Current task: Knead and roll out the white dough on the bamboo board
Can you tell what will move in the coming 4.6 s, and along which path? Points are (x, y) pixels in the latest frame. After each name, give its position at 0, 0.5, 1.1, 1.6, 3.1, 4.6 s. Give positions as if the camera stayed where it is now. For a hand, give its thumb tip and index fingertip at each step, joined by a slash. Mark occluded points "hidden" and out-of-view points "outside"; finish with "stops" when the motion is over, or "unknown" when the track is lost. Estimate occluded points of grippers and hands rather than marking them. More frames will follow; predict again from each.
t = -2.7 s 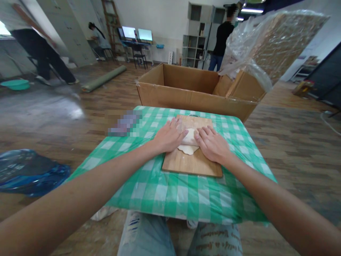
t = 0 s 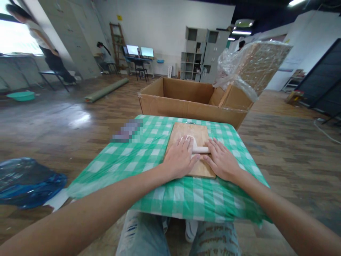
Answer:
white dough: (192, 142) (186, 147) (186, 149) (189, 139) (191, 145) (196, 142)
pale wooden rolling pin: (196, 150) (197, 154) (222, 146) (215, 143) stops
left hand: (199, 155)/(194, 140) (179, 132)/(176, 131) (189, 145)/(186, 143) (188, 126)/(190, 129) (188, 132)/(188, 141) (192, 133)/(194, 140)
right hand: (204, 157)/(206, 143) (215, 164)/(217, 166) (228, 153)/(232, 159) (190, 128)/(189, 131) (199, 126)/(196, 137) (207, 127)/(201, 134)

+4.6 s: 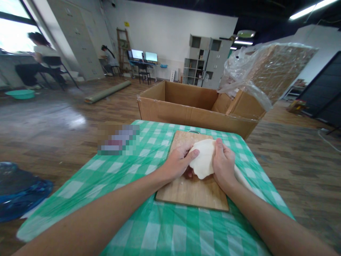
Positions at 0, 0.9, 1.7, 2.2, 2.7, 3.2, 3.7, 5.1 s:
white dough: (203, 159) (195, 175) (198, 166) (197, 172) (196, 173) (197, 169) stops
left hand: (200, 149)/(201, 156) (199, 155)/(194, 165) (199, 151)/(202, 156) (201, 156)/(201, 162) (201, 155)/(202, 162) (196, 149)/(198, 159) (198, 154)/(196, 157) (199, 156)/(196, 160)
right hand: (217, 140)/(208, 148) (196, 156)/(196, 166) (203, 148)/(202, 159) (202, 149)/(202, 162) (203, 148)/(202, 160) (199, 151)/(199, 159) (202, 149)/(200, 156) (199, 152)/(199, 161)

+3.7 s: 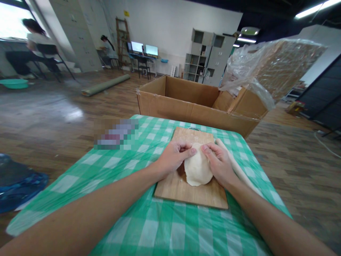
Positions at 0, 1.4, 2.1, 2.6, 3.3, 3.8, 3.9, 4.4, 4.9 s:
white dough: (198, 166) (196, 167) (197, 163) (200, 175) (198, 175) (198, 175) (199, 176) (201, 174) (199, 173)
left hand: (199, 151)/(196, 155) (200, 153)/(196, 158) (199, 150)/(199, 157) (200, 154)/(198, 163) (198, 150)/(199, 161) (199, 152)/(200, 162) (199, 152)/(200, 163) (199, 152)/(197, 163) (200, 155)/(202, 162)
right hand: (203, 147)/(200, 154) (199, 150)/(199, 158) (202, 147)/(200, 158) (196, 155)/(196, 164) (197, 156)/(194, 164) (197, 154)/(195, 164) (196, 158)/(194, 166) (198, 160)/(196, 166) (199, 150)/(201, 162)

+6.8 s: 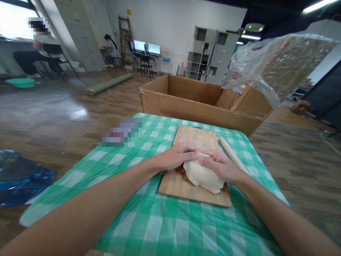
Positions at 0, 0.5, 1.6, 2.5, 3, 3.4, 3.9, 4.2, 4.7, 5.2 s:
white dough: (202, 174) (204, 171) (203, 174) (204, 177) (200, 173) (198, 175) (199, 176) (201, 173) (198, 173) (196, 166)
left hand: (203, 156)/(199, 164) (201, 153)/(195, 162) (201, 157)/(198, 157) (203, 158)/(195, 164) (202, 149)/(200, 154) (204, 149)/(201, 159) (203, 149)/(201, 158) (202, 148)/(202, 160) (204, 148)/(206, 157) (197, 142)/(197, 154)
right hand: (199, 158)/(195, 166) (201, 153)/(197, 162) (199, 155)/(197, 162) (201, 149)/(205, 162) (204, 147)/(203, 160) (206, 145)/(203, 156) (201, 148)/(202, 161) (207, 144)/(202, 157) (204, 145)/(201, 157) (202, 146)/(201, 157)

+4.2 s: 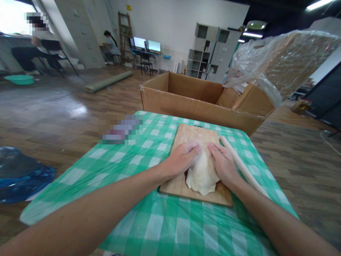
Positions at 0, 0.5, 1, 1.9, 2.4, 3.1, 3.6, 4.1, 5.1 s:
white dough: (202, 171) (199, 171) (197, 165) (203, 167) (202, 167) (204, 165) (200, 164) (199, 167) (199, 161)
left hand: (204, 147)/(203, 158) (205, 147)/(207, 156) (199, 141)/(198, 153) (202, 145)/(202, 153) (201, 142)/(206, 153) (201, 142)/(198, 159) (200, 141)/(201, 153) (201, 142)/(203, 153) (196, 136)/(197, 151)
right hand: (208, 143)/(203, 156) (206, 144)/(202, 156) (204, 145)/(202, 156) (206, 142)/(201, 152) (206, 144)/(202, 154) (214, 139)/(202, 144) (201, 149)/(198, 159) (195, 156)/(194, 155) (206, 144)/(204, 165)

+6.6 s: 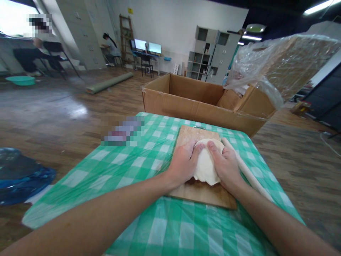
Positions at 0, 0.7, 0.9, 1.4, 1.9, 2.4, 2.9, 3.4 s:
white dough: (207, 162) (205, 155) (205, 154) (206, 158) (204, 162) (205, 157) (205, 156) (202, 156)
left hand: (202, 144)/(203, 149) (205, 144)/(206, 147) (204, 142)/(205, 146) (206, 146)/(207, 153) (205, 143)/(205, 157) (201, 138)/(203, 158) (203, 136)/(207, 151) (201, 137)/(204, 146)
right hand: (208, 143)/(203, 148) (215, 143)/(210, 153) (213, 145)/(204, 151) (204, 153)/(200, 156) (201, 154)/(200, 160) (209, 146)/(204, 161) (216, 142)/(203, 155) (211, 146)/(210, 170)

